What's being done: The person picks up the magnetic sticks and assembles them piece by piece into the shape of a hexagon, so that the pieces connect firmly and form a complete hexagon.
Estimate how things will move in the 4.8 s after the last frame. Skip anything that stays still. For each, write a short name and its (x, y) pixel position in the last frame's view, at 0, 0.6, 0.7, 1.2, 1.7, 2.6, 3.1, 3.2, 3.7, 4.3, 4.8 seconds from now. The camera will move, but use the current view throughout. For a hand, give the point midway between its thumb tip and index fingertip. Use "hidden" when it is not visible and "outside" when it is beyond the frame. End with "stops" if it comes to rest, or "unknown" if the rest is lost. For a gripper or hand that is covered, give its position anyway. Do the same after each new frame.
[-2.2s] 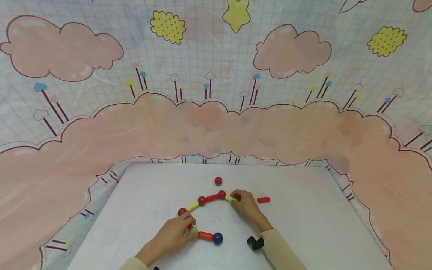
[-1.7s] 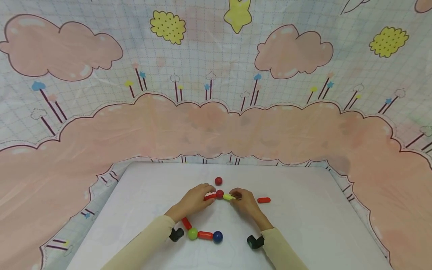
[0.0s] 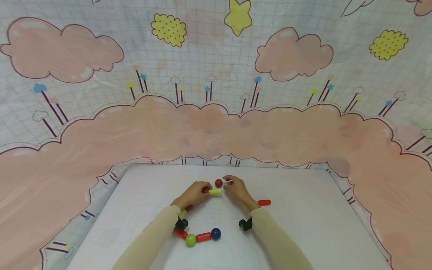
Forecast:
red magnetic ball: (219, 183) (220, 184) (222, 184) (229, 183) (229, 187) stops
red magnetic stick: (265, 202) (265, 202) (265, 202) (265, 202) (265, 202) (265, 202) (264, 203) (264, 203) (263, 203) (261, 201) (251, 198)
right hand: (219, 183) (215, 184) (217, 183) (224, 182) (224, 185) (231, 188) (246, 195) (248, 196) (257, 203) (255, 202) (244, 199)

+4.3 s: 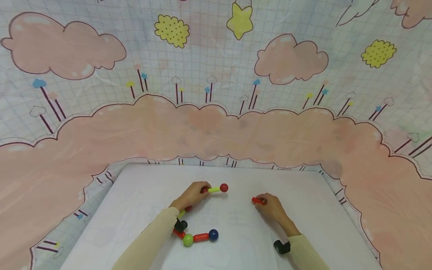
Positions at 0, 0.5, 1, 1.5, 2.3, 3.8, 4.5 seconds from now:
chain of magnetic sticks and balls: (191, 218) (191, 217) (191, 218) (191, 218) (192, 217) (195, 217) (200, 213)
red magnetic ball: (224, 187) (224, 188) (225, 188) (225, 189) (226, 195) (225, 197) (223, 199)
red magnetic stick: (258, 200) (248, 198) (238, 196) (233, 195) (232, 200) (231, 207) (225, 210)
left hand: (206, 191) (206, 192) (207, 192) (207, 193) (207, 194) (201, 239) (208, 231)
right hand: (252, 202) (241, 199) (231, 197) (227, 196) (226, 202) (220, 198) (217, 199)

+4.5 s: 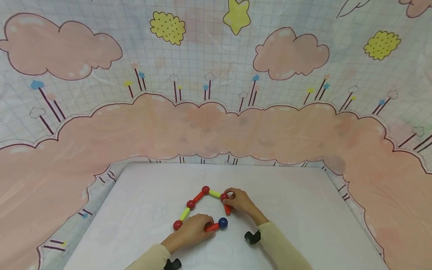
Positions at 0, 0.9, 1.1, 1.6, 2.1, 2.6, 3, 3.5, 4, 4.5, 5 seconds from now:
chain of magnetic sticks and balls: (201, 212) (204, 213) (205, 213) (205, 212) (205, 212) (210, 209) (219, 206) (228, 203) (228, 202) stops
yellow-green magnetic stick: (215, 194) (215, 195) (215, 195) (214, 194) (214, 194) (215, 193) (220, 190) (225, 187) stops
red magnetic ball: (224, 198) (223, 199) (224, 199) (223, 199) (223, 199) (224, 196) (230, 192) (235, 188) stops
red magnetic stick: (227, 208) (225, 210) (225, 210) (224, 209) (224, 208) (229, 205) (236, 200) (242, 194) stops
left hand: (210, 231) (214, 227) (209, 221) (190, 202) (192, 206) (193, 205) (202, 204) (212, 203) (209, 201) (203, 198) (204, 196)
right hand: (219, 198) (219, 199) (221, 199) (221, 211) (218, 222) (228, 217) (237, 210) (242, 201) stops

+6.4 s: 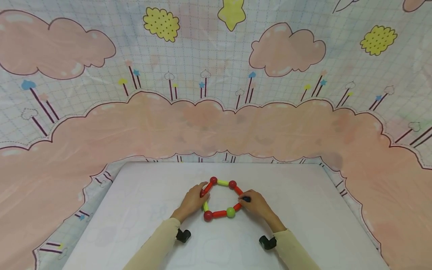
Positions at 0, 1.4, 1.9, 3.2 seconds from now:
left hand: (204, 189) (205, 189) (201, 200) (205, 202)
right hand: (234, 200) (232, 186) (230, 199) (240, 196)

